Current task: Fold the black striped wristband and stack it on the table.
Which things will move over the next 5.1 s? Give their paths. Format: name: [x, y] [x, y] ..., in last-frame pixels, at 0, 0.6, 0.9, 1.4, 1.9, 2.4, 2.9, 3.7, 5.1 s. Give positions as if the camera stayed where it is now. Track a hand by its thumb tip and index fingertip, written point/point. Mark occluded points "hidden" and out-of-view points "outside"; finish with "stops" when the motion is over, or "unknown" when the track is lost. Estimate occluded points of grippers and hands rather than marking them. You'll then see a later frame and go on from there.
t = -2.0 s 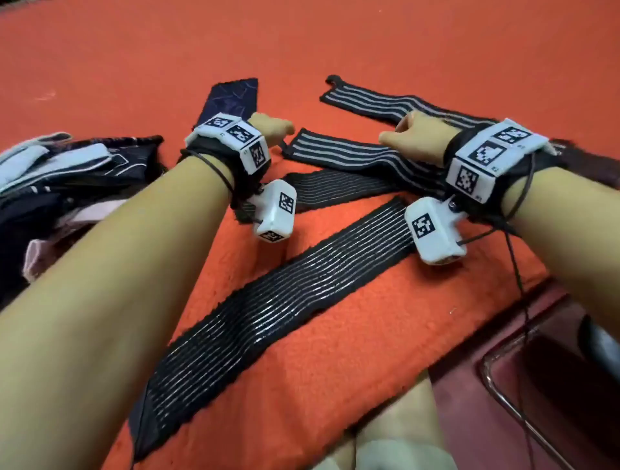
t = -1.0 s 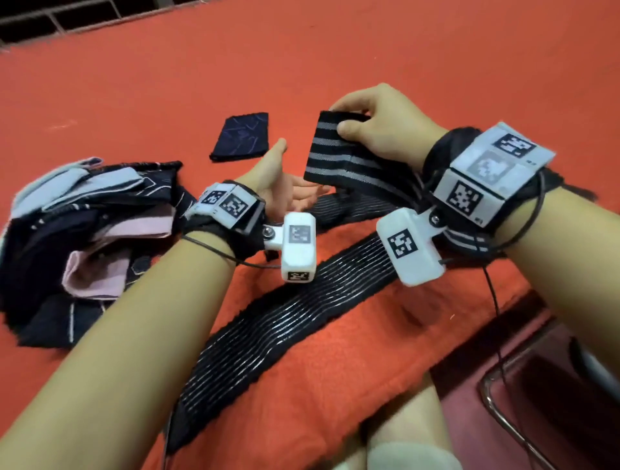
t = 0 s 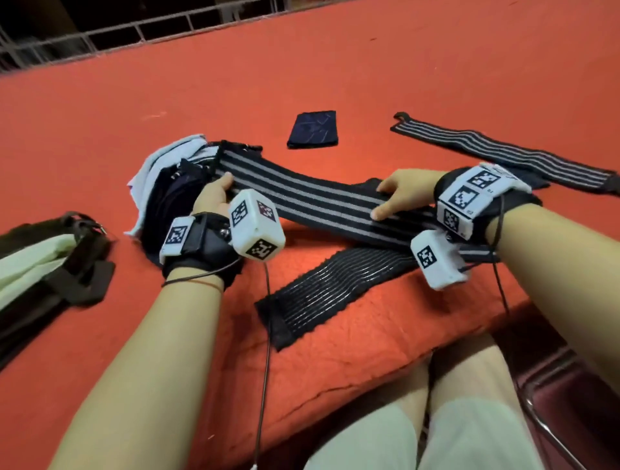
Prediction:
black wristband with wide gray stripes: [363, 215] [348, 224] [372, 226] [392, 225] [349, 226] [363, 225] [359, 229] [301, 225] [296, 229]
left hand: [237, 178]/[249, 187] [216, 184]/[212, 184] [291, 202]/[286, 190] [321, 246]/[327, 207] [329, 194]/[331, 219] [342, 215]/[337, 217] [322, 203]/[324, 204] [267, 216]/[274, 221] [273, 221]/[264, 235]
right hand: [368, 215]/[377, 206] [418, 189]/[429, 192] [448, 208]/[461, 211] [454, 192]/[448, 196] [344, 188]/[342, 195] [391, 219]/[386, 205] [394, 221]/[388, 205] [302, 189]/[313, 183] [308, 220]/[327, 208]

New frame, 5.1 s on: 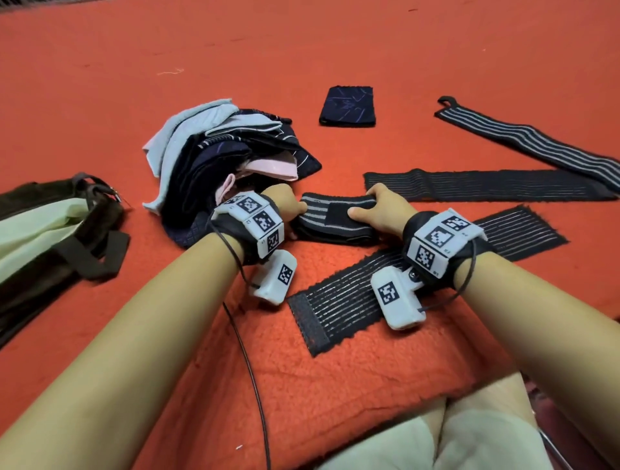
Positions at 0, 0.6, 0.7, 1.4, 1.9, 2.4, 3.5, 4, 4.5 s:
black wristband with wide gray stripes: [334, 218] [357, 182] [368, 177] [429, 122] [423, 127] hidden hidden [424, 126] [424, 126]
black wristband with wide gray stripes: [538, 143] [538, 143] [538, 143] [538, 143] [538, 143] [499, 132] [535, 92] [539, 42] [429, 166]
left hand: [307, 206]/[295, 221] [322, 170]/[338, 175] [330, 171]/[346, 169] [403, 124]/[404, 126] [397, 131]/[393, 135] [475, 125]/[477, 124] [490, 24]/[459, 21] outside [257, 67]/[215, 60]
right hand: [346, 209]/[366, 197] [374, 183]/[370, 169] [383, 176]/[383, 162] [437, 126]/[444, 117] [436, 126]/[439, 121] [501, 128]/[514, 125] [531, 100]/[539, 114] [543, 24]/[553, 39] [445, 163]/[453, 176]

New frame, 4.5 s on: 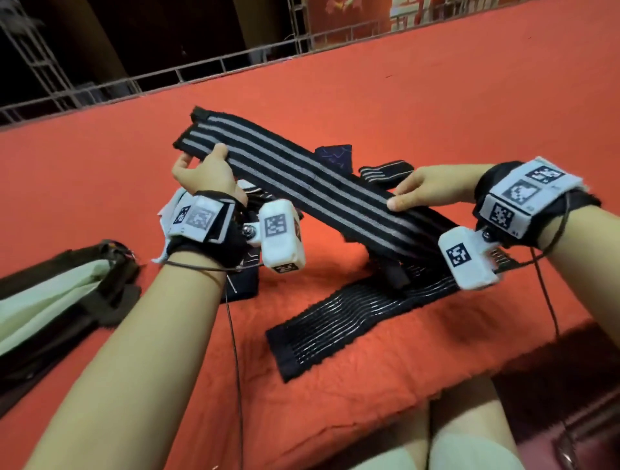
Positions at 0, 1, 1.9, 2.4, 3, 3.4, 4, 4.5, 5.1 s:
black wristband with wide gray stripes: [363, 213] [337, 239] [335, 243] [339, 251] [295, 231] [282, 230] [337, 216] [343, 217] [279, 256]
black wristband with thin pinstripes: [392, 272] [392, 272] [392, 272] [392, 272] [364, 256] [358, 243] [427, 219] [408, 228] [408, 228]
left hand: [228, 153]/[197, 152] [322, 216]/[313, 204] [355, 212]/[347, 204] [382, 217]/[367, 216] [301, 172]/[295, 179] [285, 171]/[281, 176] [342, 155]/[341, 158] [357, 157]/[357, 160] [200, 230]/[186, 231]
right hand: [384, 208]/[394, 218] [373, 211]/[360, 196] [393, 214]/[387, 212] [388, 232]/[386, 207] [363, 265]/[372, 249] [376, 237]/[376, 242] [477, 186]/[514, 165] [375, 156]/[371, 163] [357, 184]/[357, 176]

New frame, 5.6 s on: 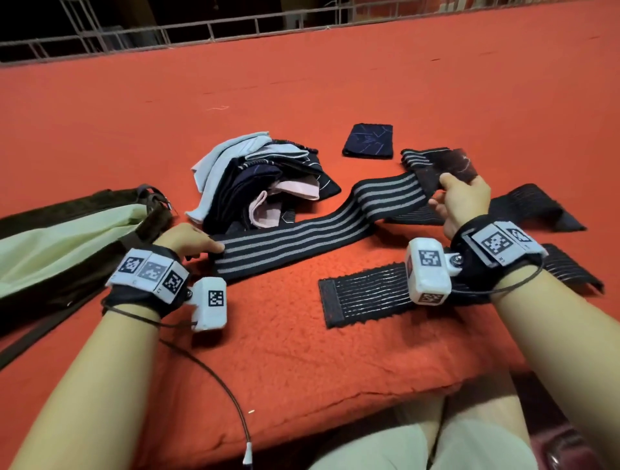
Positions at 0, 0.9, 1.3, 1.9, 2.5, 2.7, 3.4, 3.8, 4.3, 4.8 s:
black wristband with wide gray stripes: [334, 228] [277, 259] [322, 253] [293, 256] [309, 252] [318, 254] [316, 252] [303, 254] [244, 264] [247, 274]
left hand: [223, 249]/[212, 250] [152, 246]/[154, 245] [292, 236]/[282, 220] [264, 289]/[269, 233] [275, 284]/[278, 229] [307, 270]/[316, 236] [284, 292]/[312, 265] [275, 245]/[296, 236] [224, 246]/[230, 262] [238, 252]/[239, 263]
right hand: [443, 178]/[446, 170] [382, 201]/[386, 201] [369, 201]/[374, 203] [314, 257]/[316, 248] [344, 235]/[340, 222] [343, 239]/[340, 224] [343, 237]/[354, 230] [341, 231]/[343, 224] [233, 247]/[241, 235] [250, 260]/[249, 225]

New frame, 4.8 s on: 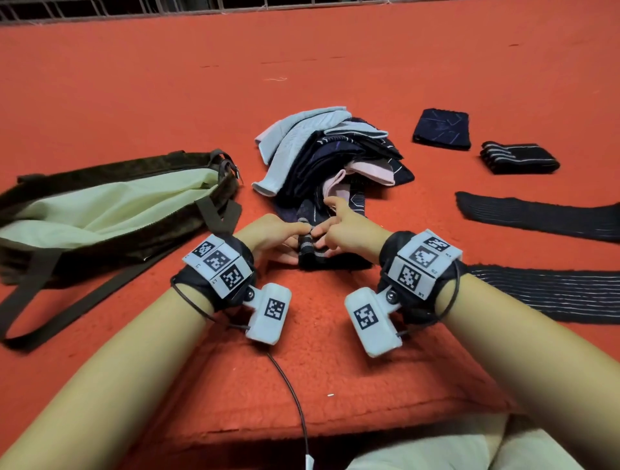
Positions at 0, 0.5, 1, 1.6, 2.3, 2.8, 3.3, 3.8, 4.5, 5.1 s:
black wristband with wide gray stripes: [325, 254] [352, 218] [406, 170] [457, 163] [527, 139] [516, 152] [522, 147] stops
black wristband with thin pinstripes: [552, 218] [552, 218] [552, 218] [552, 218] [552, 218] [552, 218] [552, 218] [552, 218] [587, 218] [503, 207]
left hand: [312, 230]/[311, 241] [332, 202]/[330, 210] [375, 156]/[371, 160] [434, 134]/[431, 149] [502, 131]/[502, 139] [498, 148]/[492, 153] [504, 143]/[500, 146] [483, 185]/[472, 189] [493, 214]/[471, 214] [399, 179]/[405, 175]
right hand: [326, 240]/[324, 204] [365, 203]/[354, 213] [437, 155]/[452, 145] [470, 145]/[467, 146] [554, 133]/[561, 126] [543, 144]/[541, 140] [552, 140]/[551, 138] [608, 191]/[609, 191] outside [571, 213]/[587, 215]

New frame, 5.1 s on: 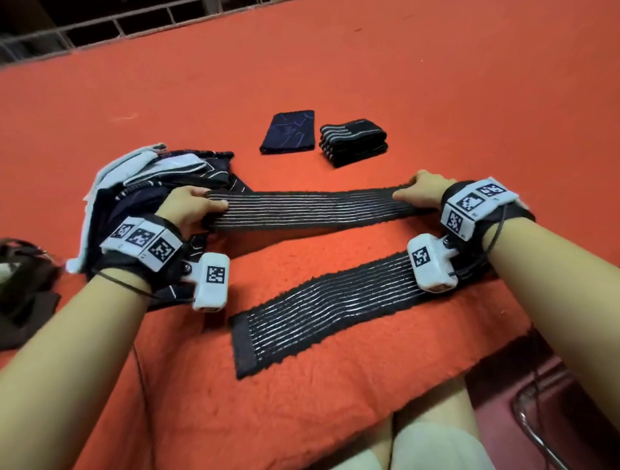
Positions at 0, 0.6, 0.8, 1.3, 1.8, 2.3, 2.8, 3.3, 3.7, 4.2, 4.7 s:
black wristband with thin pinstripes: [325, 209] [299, 221] [277, 227] [291, 221] [311, 217] [313, 215] [301, 218] [268, 223] [245, 233] [267, 223] [276, 217]
left hand: [228, 208]/[229, 204] [216, 230]/[214, 224] [219, 229]/[218, 225] [284, 211]/[276, 201] [305, 216]/[307, 203] [318, 234]/[306, 204] [263, 219]/[258, 222] [262, 232]/[262, 235] [255, 212]/[257, 232] [267, 215]/[266, 227] [273, 211]/[270, 224]
right hand: [395, 191]/[412, 187] [368, 186]/[374, 178] [325, 205]/[332, 196] [329, 229]/[319, 209] [337, 229]/[318, 210] [334, 223]/[316, 222] [356, 207]/[365, 213] [284, 203]/[285, 199] [253, 245]/[263, 242] [305, 216]/[306, 207] [306, 217]/[311, 220]

